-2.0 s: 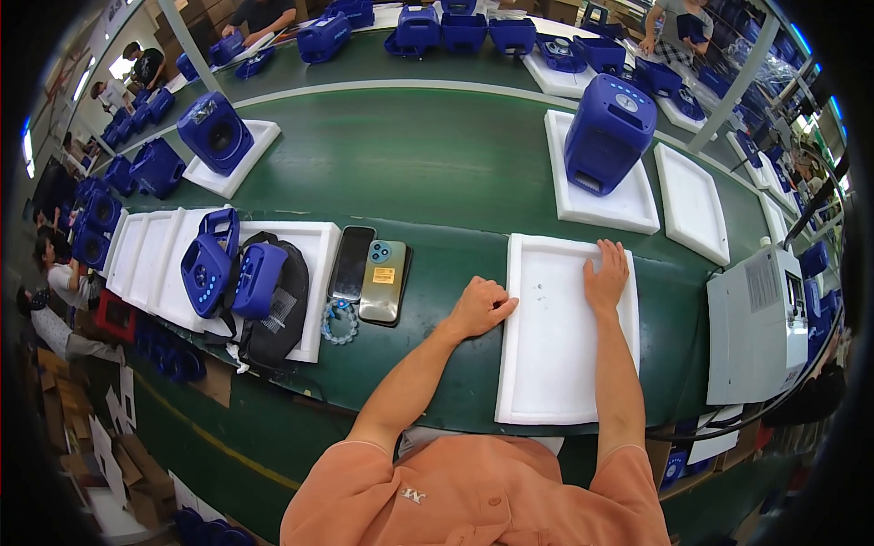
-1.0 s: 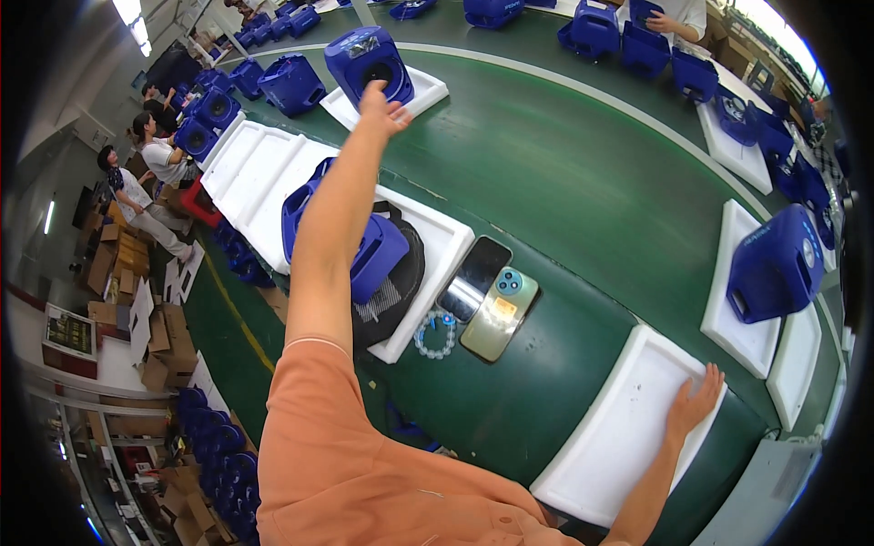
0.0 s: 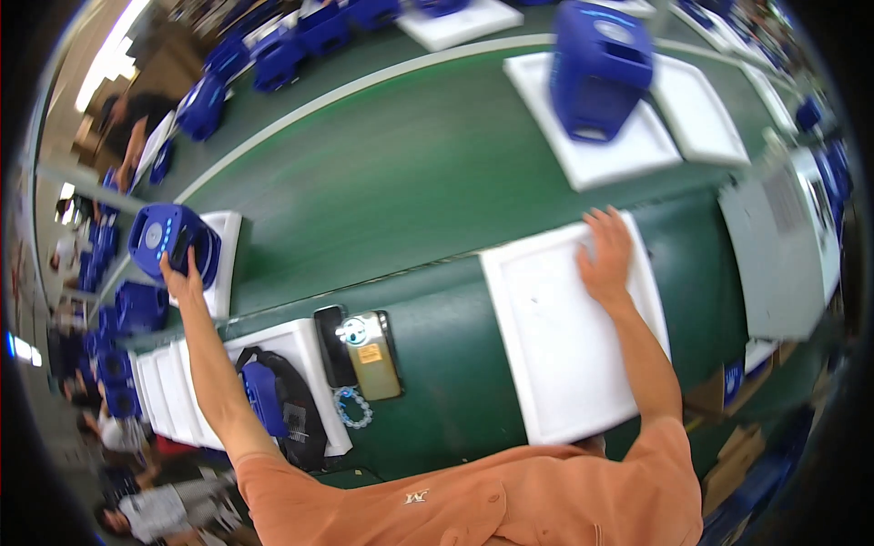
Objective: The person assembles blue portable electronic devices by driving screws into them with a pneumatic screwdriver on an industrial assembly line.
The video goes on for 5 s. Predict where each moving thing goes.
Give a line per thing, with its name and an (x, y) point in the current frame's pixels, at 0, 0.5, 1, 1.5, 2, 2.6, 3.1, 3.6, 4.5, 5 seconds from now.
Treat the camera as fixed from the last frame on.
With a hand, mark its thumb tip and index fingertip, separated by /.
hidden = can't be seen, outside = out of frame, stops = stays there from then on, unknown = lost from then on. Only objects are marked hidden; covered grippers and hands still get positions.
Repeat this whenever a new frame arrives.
blue portable speaker: (176, 246) (624, 273) (637, 302) (631, 282) (650, 279) (654, 280) (637, 279) (648, 273) (652, 274) (661, 278)
pneumatic screwdriver: hidden hidden hidden hidden (739, 98) (720, 137) (677, 120) (793, 121) (762, 174) (769, 162)
left hand: (168, 249)/(174, 239) (553, 314)/(541, 287) (603, 371)/(566, 335) (603, 260)/(549, 203) (630, 262)/(585, 207) (640, 267)/(586, 210) (619, 263)/(555, 210) (632, 208)/(613, 189) (628, 213)/(612, 196) (631, 239)/(621, 197)
right hand: (588, 249)/(593, 218) (697, 249)/(662, 190) unknown

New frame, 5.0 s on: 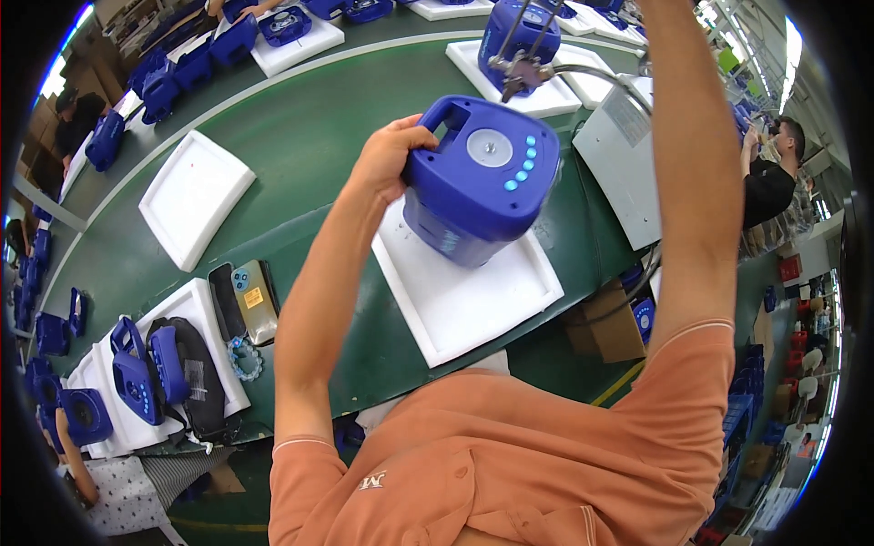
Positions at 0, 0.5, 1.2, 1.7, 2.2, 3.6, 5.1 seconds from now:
blue portable speaker: (478, 177) (454, 192) (458, 193) (452, 194) (453, 193) (445, 192) (413, 174)
pneumatic screwdriver: (516, 32) (519, 22) (505, 27) (498, 22) (506, 17) (509, 10) (557, 7)
left hand: (424, 137)/(420, 118) (424, 206)/(413, 196) (451, 144)/(432, 151) (435, 142)/(428, 138) (432, 143)/(425, 138) (384, 181)/(369, 143) (430, 240)/(406, 215)

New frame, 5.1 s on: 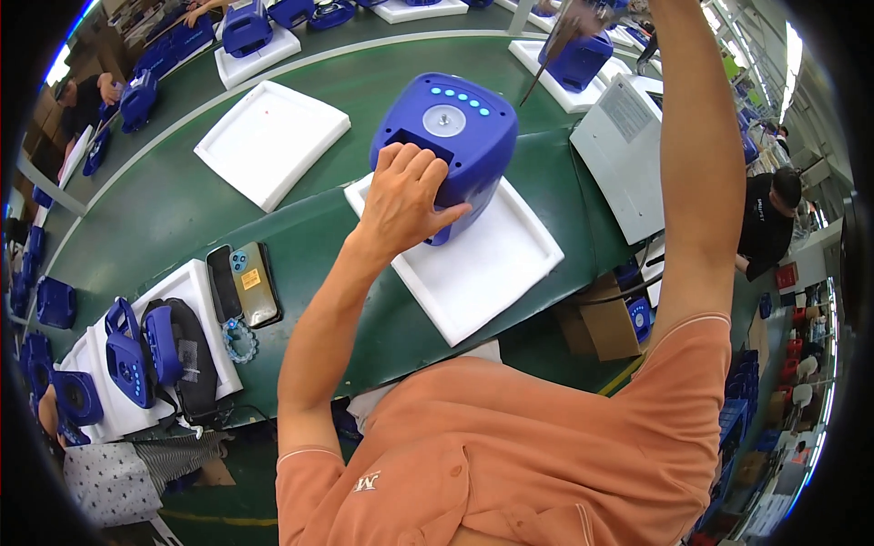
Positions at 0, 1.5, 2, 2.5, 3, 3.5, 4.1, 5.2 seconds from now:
blue portable speaker: (447, 150) (459, 141) (396, 213) (309, 64) (346, 55) (356, 49) stops
pneumatic screwdriver: (580, 18) (566, 37) outside outside outside stops
left hand: (461, 210)/(444, 181) (467, 209)/(454, 181) (405, 289)/(384, 262) (289, 148)/(265, 135) (318, 85)/(313, 50) (341, 188)/(313, 168) (348, 187)/(334, 175) (356, 223)/(352, 212)

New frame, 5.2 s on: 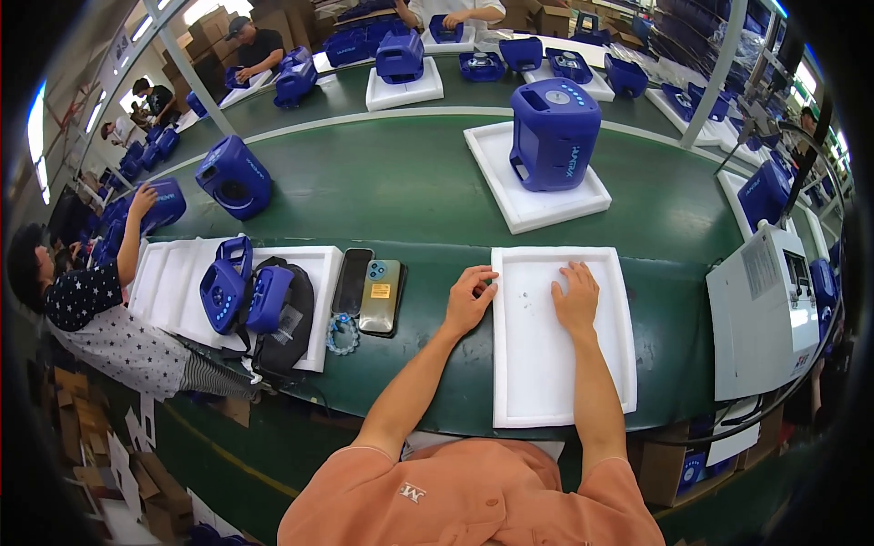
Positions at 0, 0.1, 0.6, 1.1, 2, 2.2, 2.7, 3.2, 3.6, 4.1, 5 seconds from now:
blue portable speaker: (234, 177) (234, 177) (234, 177) (234, 177) (234, 177) (234, 177) (254, 170) (247, 177) (313, 180) (598, 282) (595, 281)
pneumatic screwdriver: (758, 109) (758, 109) (758, 109) (758, 109) (758, 109) (758, 109) hidden hidden hidden hidden (754, 63)
left hand: (495, 285)/(496, 274) (495, 285)/(496, 273) (493, 283)/(493, 274) (492, 284)/(492, 274) (484, 277)/(485, 268) (414, 205)/(416, 201) (238, 151)/(241, 177) (255, 167)/(258, 176) (341, 179)/(353, 168) (627, 321)/(615, 310) (513, 335)/(509, 293)
right hand: (555, 284)/(563, 269) (557, 284)/(564, 270) (555, 284)/(562, 270) (554, 284)/(561, 270) (552, 284)/(559, 269) (559, 286)/(565, 270) (567, 293)/(571, 276) (560, 285)/(564, 269) (579, 231)/(584, 215) (653, 244)/(628, 231) unknown

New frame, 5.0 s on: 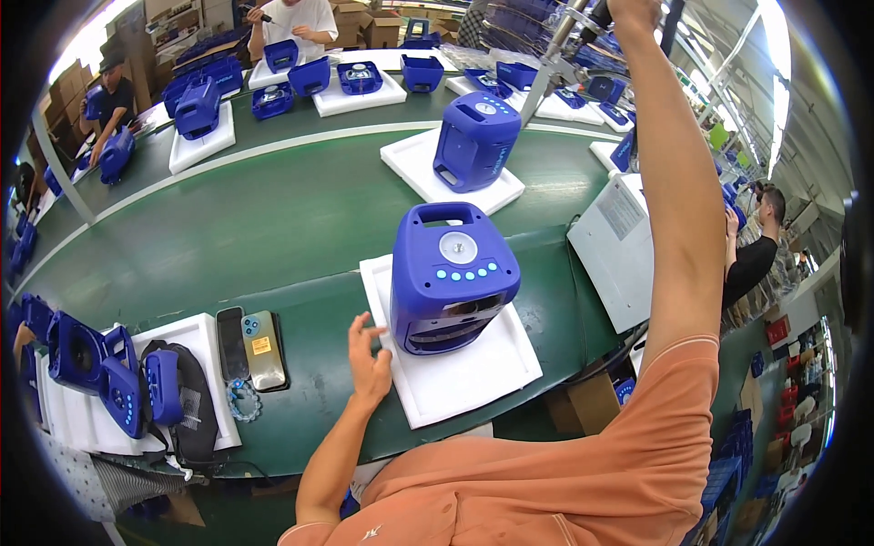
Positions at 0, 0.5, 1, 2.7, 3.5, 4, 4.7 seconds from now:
pneumatic screwdriver: (580, 38) (539, 92) (465, 126) hidden (529, 135) (523, 150) (565, 105)
left hand: (391, 350)/(373, 314) (440, 317)/(395, 245) (426, 261)/(386, 220) (419, 222)/(397, 208) (427, 219)/(430, 211) (430, 220)/(431, 214) (437, 273)/(396, 234)

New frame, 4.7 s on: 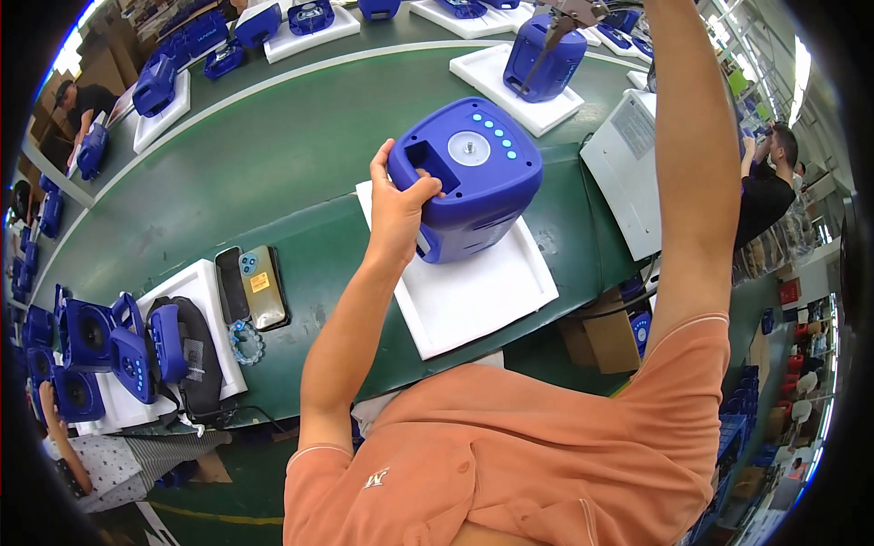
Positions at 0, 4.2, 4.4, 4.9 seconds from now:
blue portable speaker: (466, 177) (477, 161) (464, 168) (413, 230)
pneumatic screwdriver: (576, 12) (584, 85) (575, 66) outside
left hand: (439, 181)/(395, 144) (487, 226)/(474, 202) (472, 231)/(456, 205) (363, 291)/(343, 266)

